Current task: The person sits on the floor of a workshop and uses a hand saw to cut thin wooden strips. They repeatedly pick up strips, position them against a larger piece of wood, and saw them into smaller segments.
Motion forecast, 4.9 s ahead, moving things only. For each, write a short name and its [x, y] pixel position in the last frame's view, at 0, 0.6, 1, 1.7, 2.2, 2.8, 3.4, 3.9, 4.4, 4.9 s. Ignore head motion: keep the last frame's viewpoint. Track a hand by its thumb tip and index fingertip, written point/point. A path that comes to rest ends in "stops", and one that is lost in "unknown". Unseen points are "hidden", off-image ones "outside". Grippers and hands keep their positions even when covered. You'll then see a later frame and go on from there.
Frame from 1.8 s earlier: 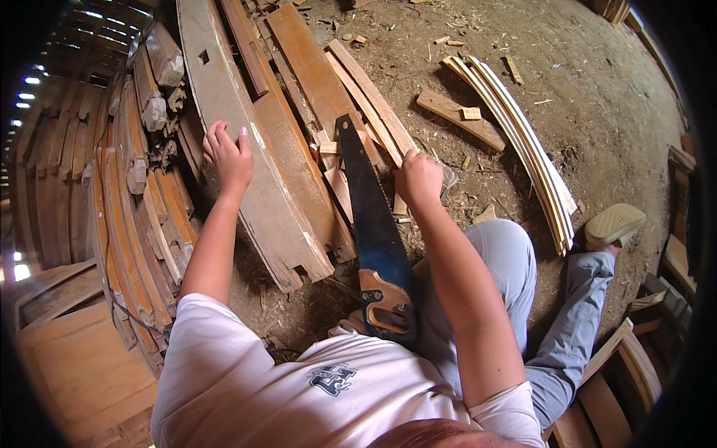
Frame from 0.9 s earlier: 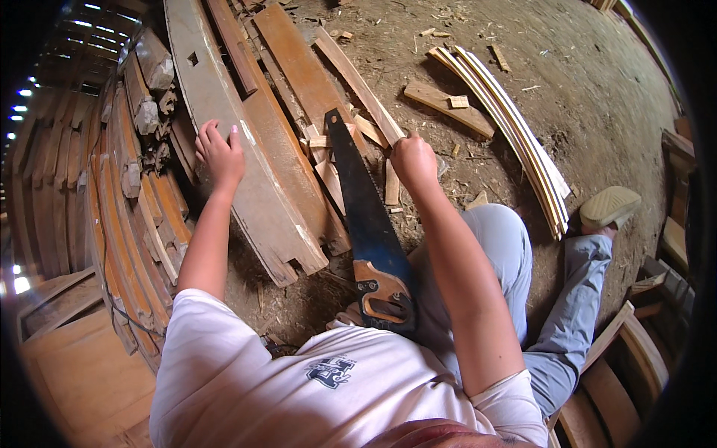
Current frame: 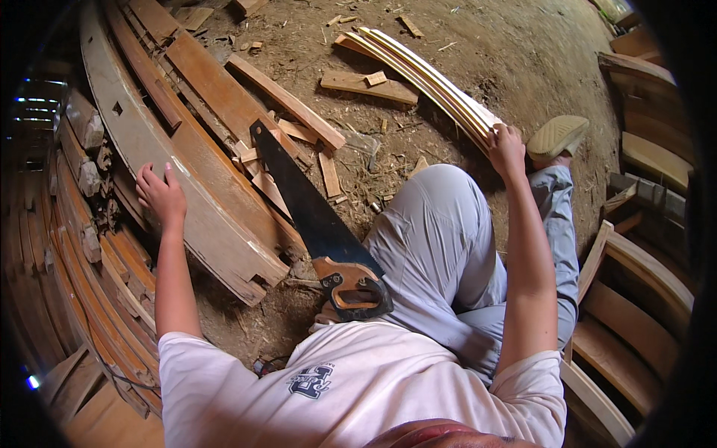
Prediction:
long thin wooden strip: [439, 76] [449, 71] [407, 56] [287, 199] [251, 202] [247, 213] [241, 230] [255, 240] [245, 235] [251, 239]
left hand: [167, 166]/[150, 165] [176, 158]/[156, 157] [158, 164]/[146, 161] [281, 198]/[270, 202] [245, 201]/[237, 208] [253, 206]/[244, 209] [265, 233]/[252, 202] [282, 241]/[271, 221] [275, 241]/[265, 220] [282, 243]/[271, 222]
right hand: [490, 133]/[496, 129] [519, 135]/[523, 128] [512, 127]/[517, 114] [408, 157]/[414, 132] [363, 151]/[364, 128] [353, 158]/[352, 144] [380, 164]/[379, 145] [319, 206]/[315, 200] [317, 202]/[322, 201] [348, 169]/[355, 170]

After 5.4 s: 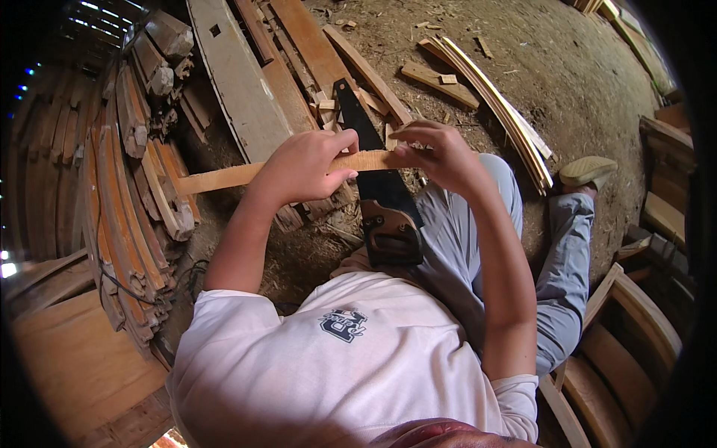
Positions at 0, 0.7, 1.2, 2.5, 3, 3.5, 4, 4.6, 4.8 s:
long thin wooden strip: [325, 165] [333, 166] [339, 162] [341, 145] [342, 145] [345, 142] [348, 152] [346, 153] [353, 152]
left hand: [350, 173]/[346, 151] [356, 172]/[350, 152] [356, 170]/[350, 149] [367, 159]/[338, 142] [373, 158]/[344, 144] [378, 156]/[351, 138] [382, 158]/[349, 152] [377, 160]/[346, 152] [386, 159]/[352, 155]
right hand: [402, 148]/[399, 136] [452, 119]/[447, 101] [423, 137]/[425, 137] [431, 122]/[432, 119] [400, 139]/[402, 136] [406, 135]/[413, 133] [440, 122]/[441, 117] [406, 139]/[406, 132] [417, 129]/[418, 126]

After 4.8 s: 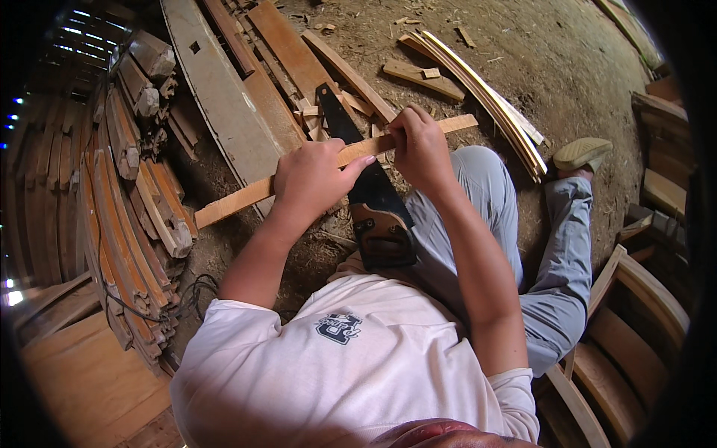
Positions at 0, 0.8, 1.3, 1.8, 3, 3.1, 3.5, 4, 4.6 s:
left hand: [370, 162]/[336, 161] [371, 168]/[338, 162] [373, 169]/[338, 164] [376, 169]/[342, 164] [379, 174]/[345, 167] [378, 173]/[345, 165] [373, 166]/[338, 161] [377, 164]/[341, 158] [368, 157]/[347, 152]
right hand: [400, 129]/[401, 126] [407, 139]/[404, 134] [411, 136]/[406, 131] [422, 125]/[418, 120] [414, 135]/[409, 125] [403, 145]/[398, 136] [409, 136]/[410, 133] [413, 146]/[412, 135] [415, 122]/[422, 114]

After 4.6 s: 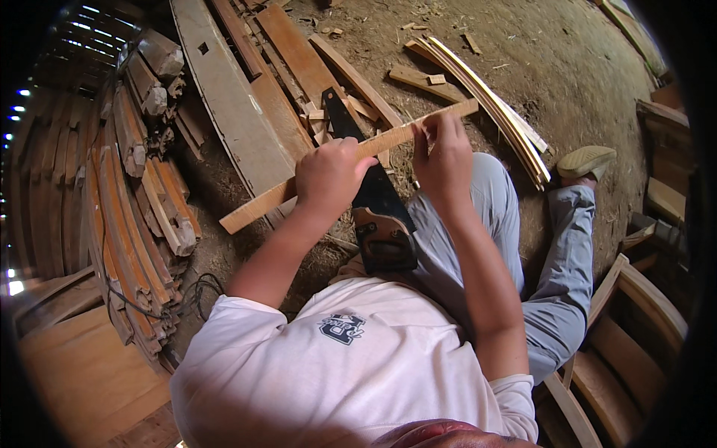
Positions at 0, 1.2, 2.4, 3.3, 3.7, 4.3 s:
hand saw with wooden handle: [374, 187] [374, 187] [374, 187] [358, 179] [322, 181] [298, 177]
long thin wooden strip: [352, 153] [355, 148] [305, 138] [279, 143] [249, 195] [251, 200]
left hand: [372, 162]/[351, 156] [358, 170]/[353, 146] [292, 149]/[293, 131] [335, 91]/[328, 84] [300, 135]/[292, 127] [299, 132]/[296, 139]
right hand: [419, 127]/[426, 120] [471, 142]/[469, 139] [389, 215]/[403, 198] [385, 263]/[384, 254] [399, 263]/[409, 244] [398, 260]/[439, 265]

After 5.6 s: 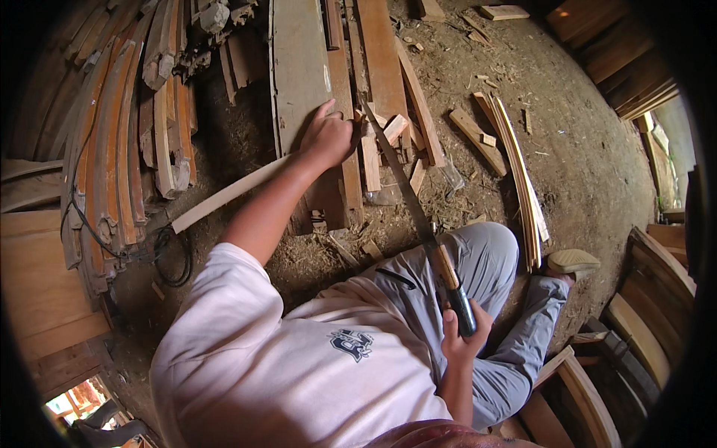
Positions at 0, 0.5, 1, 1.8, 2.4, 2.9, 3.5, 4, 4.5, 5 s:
hand saw with wooden handle: [420, 218] [411, 223] [410, 225] [414, 229] [382, 153] [411, 222] [411, 221] [393, 170] [392, 160] [417, 220]
right hand: [439, 314]/[461, 303] [432, 314]/[448, 330] [430, 316]/[447, 331] [425, 322]/[448, 336] [400, 230]/[411, 242] [431, 315]/[440, 325] [430, 311]/[440, 322] [410, 242]/[416, 253] [408, 232]/[412, 240] [430, 306]/[437, 312]

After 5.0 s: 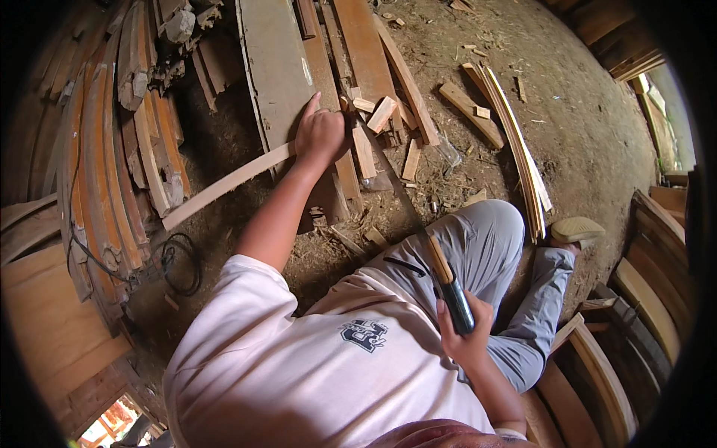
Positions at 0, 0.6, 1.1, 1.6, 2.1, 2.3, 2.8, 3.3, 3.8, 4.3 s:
hand saw with wooden handle: [416, 213] [411, 206] [382, 147] [385, 149] [411, 204] [377, 138] [399, 183] [406, 201] [400, 166] [516, 220]
long thin wooden strip: [260, 165] [260, 164] [260, 161] [264, 160] [260, 164] [263, 160] [261, 161] [257, 162] [258, 163] [352, 69]
left hand: [332, 118]/[333, 128] [334, 118]/[333, 127] [338, 118]/[336, 124] [336, 118]/[334, 128] [332, 118]/[331, 128] [327, 113]/[328, 121] [328, 116]/[328, 127] [332, 115]/[330, 124] [350, 111]/[339, 123] outside
right hand: [436, 296]/[444, 300] [436, 291]/[444, 301] [402, 215]/[406, 215] [402, 219]/[408, 223] [433, 275]/[439, 278] [401, 207]/[406, 213] [418, 250]/[424, 255] [424, 269]/[431, 275] [420, 227]/[421, 237] [517, 294]/[507, 310]

